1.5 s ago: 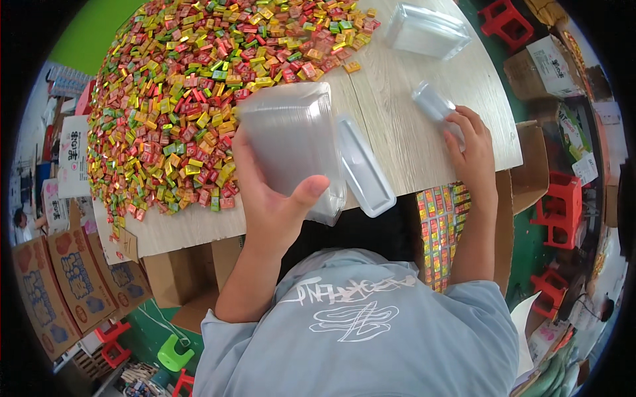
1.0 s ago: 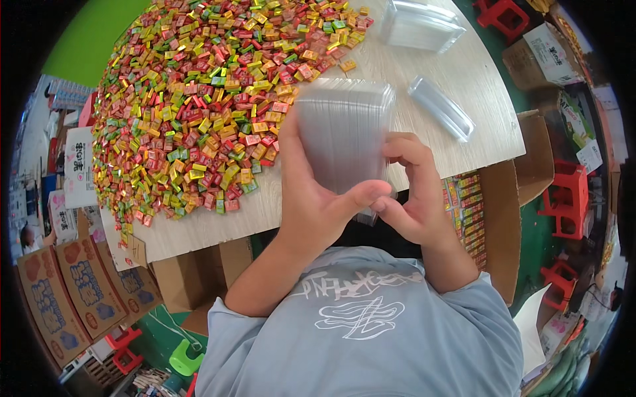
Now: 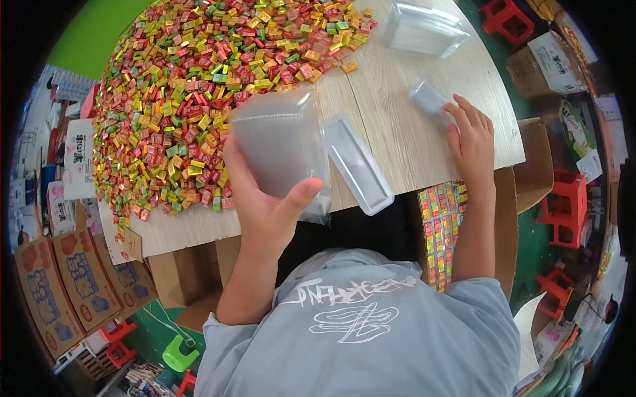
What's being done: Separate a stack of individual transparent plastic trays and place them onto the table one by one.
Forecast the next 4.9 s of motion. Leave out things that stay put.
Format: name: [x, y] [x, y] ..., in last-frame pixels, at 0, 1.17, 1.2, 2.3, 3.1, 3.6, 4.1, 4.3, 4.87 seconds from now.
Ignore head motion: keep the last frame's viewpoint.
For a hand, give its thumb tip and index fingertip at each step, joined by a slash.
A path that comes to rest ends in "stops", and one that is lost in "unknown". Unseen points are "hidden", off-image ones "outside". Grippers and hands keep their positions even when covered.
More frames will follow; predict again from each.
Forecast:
tall stack of clear plastic trays: [282, 149] [303, 155] [295, 155] [384, 151] [390, 153] [314, 162] [279, 154] [274, 158] [280, 180]
left hand: [322, 181]/[244, 120] [349, 198]/[267, 120] [338, 194]/[259, 122] [409, 201]/[342, 114] [415, 200]/[348, 113] [339, 202]/[277, 120] [283, 184]/[252, 128] [277, 188]/[248, 133] [280, 211]/[264, 142]
right hand: [454, 124]/[450, 108] [447, 166]/[445, 142] [455, 155]/[453, 133] [390, 211]/[403, 162] [401, 209]/[412, 156] [448, 152]/[440, 125] [449, 130]/[446, 120] [405, 116]/[404, 99] [407, 139]/[414, 136]

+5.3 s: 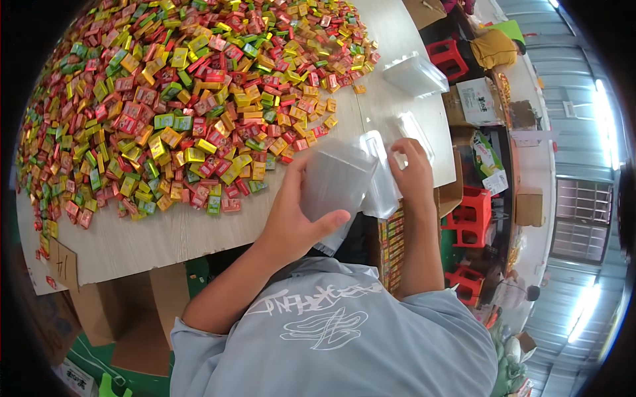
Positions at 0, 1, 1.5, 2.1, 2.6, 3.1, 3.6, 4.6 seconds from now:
tall stack of clear plastic trays: [336, 189] [340, 192] [333, 195] [305, 202] [305, 198] [306, 195] [311, 210] [328, 181]
short stack of clear plastic trays: [413, 134] [412, 130] [413, 131] [410, 134] [410, 136] [413, 136] [417, 139] [433, 134]
left hand: [350, 214]/[317, 149] [350, 212]/[324, 155] [348, 212]/[321, 155] [308, 208]/[281, 157] [310, 196]/[287, 159] [306, 209]/[299, 160] [322, 219]/[299, 160] [327, 172]/[298, 141]
right hand: [394, 156]/[400, 147] [420, 145]/[423, 137] [418, 149]/[422, 140] [413, 152]/[419, 145] [413, 154]/[419, 146] [414, 153]/[420, 146] [419, 153]/[424, 147] [426, 151]/[433, 143]

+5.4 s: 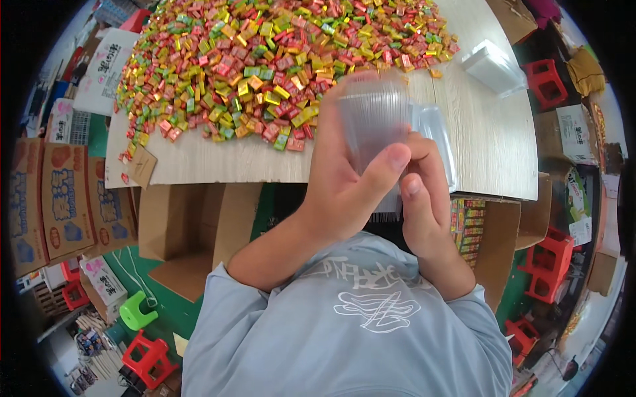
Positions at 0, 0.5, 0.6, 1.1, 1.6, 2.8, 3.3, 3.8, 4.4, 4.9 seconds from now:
tall stack of clear plastic trays: [394, 134] [404, 122] stops
short stack of clear plastic trays: [376, 129] [351, 129] [353, 128] [362, 136] [369, 136] [373, 138] [369, 138] [372, 145] [388, 175] [391, 168]
left hand: [401, 148]/[372, 84] [367, 138]/[366, 102] [370, 138]/[367, 101] [375, 147]/[369, 100] [385, 152]/[371, 100] [380, 152]/[374, 103] [374, 153]/[371, 101] [387, 164]/[366, 106] [398, 197]/[386, 140] [405, 189]/[389, 137]
right hand: [400, 180]/[390, 161] [378, 174]/[379, 152] [381, 171]/[392, 145] [386, 184]/[397, 161] [388, 183]/[394, 167] [388, 188]/[398, 171] [382, 190]/[390, 170] [383, 197]/[389, 178] [402, 215]/[402, 207] [392, 217]/[401, 202]

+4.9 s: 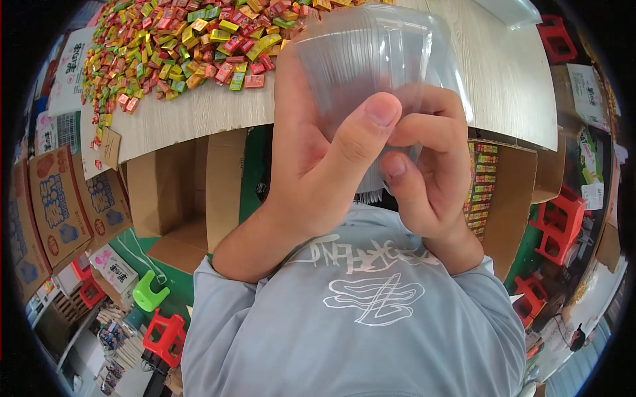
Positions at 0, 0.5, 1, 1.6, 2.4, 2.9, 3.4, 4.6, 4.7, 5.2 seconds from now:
tall stack of clear plastic trays: hidden hidden hidden hidden hidden [381, 24] [381, 24] [371, 64] [375, 63] [381, 62]
short stack of clear plastic trays: [363, 77] [379, 71] [386, 75] [378, 80] [355, 86] [316, 85] [316, 94] [310, 87] [317, 88] [340, 81]
left hand: [386, 103]/[353, 34] [395, 98]/[366, 28] [402, 107]/[365, 30] [398, 113]/[364, 37] [376, 109]/[333, 32] [368, 111]/[306, 33] [360, 119]/[295, 37] [318, 93]/[322, 58] [325, 92]/[330, 58] [344, 81]/[348, 57]
right hand: [378, 154]/[387, 130] [399, 143]/[405, 127] [384, 162]/[402, 135] [390, 156]/[401, 139] [377, 159]/[403, 134] [401, 145]/[444, 76] [382, 160]/[402, 85] [360, 134]/[390, 51] [365, 132]/[392, 52] [367, 134]/[395, 55]

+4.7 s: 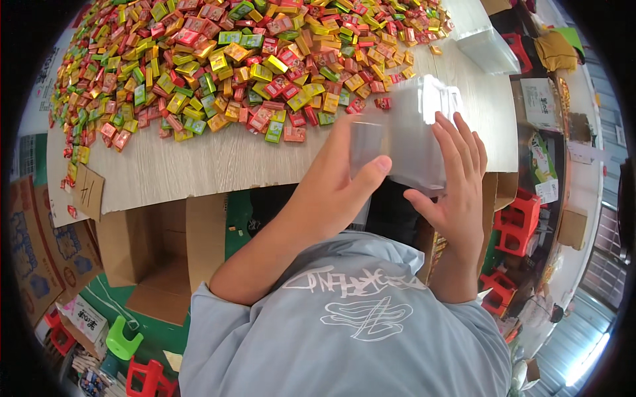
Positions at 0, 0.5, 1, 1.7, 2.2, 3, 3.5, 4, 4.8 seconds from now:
tall stack of clear plastic trays: [417, 132] [418, 130] [446, 142] [469, 133] [463, 123] [455, 145] [448, 123] [439, 103] [428, 88]
short stack of clear plastic trays: [366, 149] [383, 143] [376, 147] [408, 153] [433, 164] [396, 158] [401, 124] [398, 101] [406, 113]
medium stack of clear plastic trays: [452, 102] [452, 102] [452, 102] [452, 102] [444, 128] [425, 126] [425, 110] [436, 91] [442, 109]
left hand: [382, 158]/[374, 118] [397, 148]/[384, 116] [410, 166]/[396, 104] [424, 144]/[404, 103] [445, 168]/[422, 121] [421, 139]/[398, 105] [432, 104]/[424, 88] [428, 82]/[423, 75] [430, 91]/[431, 87]
right hand: [402, 190]/[434, 125] [396, 189]/[430, 124] [415, 198]/[462, 151] [467, 176]/[482, 136] [460, 175]/[470, 126] [490, 152]/[474, 126] [478, 125]/[470, 102] [473, 100]/[465, 78] [434, 48]/[429, 40]

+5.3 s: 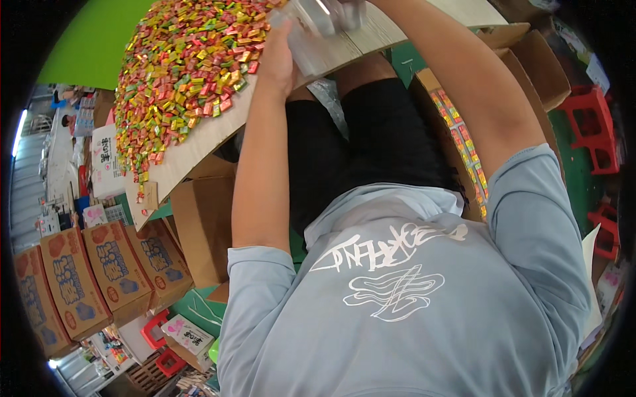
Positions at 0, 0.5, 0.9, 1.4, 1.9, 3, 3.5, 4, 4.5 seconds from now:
tall stack of clear plastic trays: [346, 12] outside outside outside [330, 3] [346, 10] [348, 10] [355, 5] [342, 13]
short stack of clear plastic trays: [300, 42] [268, 42] outside outside hidden hidden hidden hidden hidden
medium stack of clear plastic trays: [318, 16] outside outside [324, 17] [338, 24] hidden hidden hidden hidden
left hand: [284, 23]/[298, 20] [234, 42]/[261, 23] [279, 13]/outside outside [312, 1]/outside [323, 2]/outside outside outside outside
right hand: outside [303, 67]/[295, 24] [390, 19]/outside outside outside outside outside outside outside

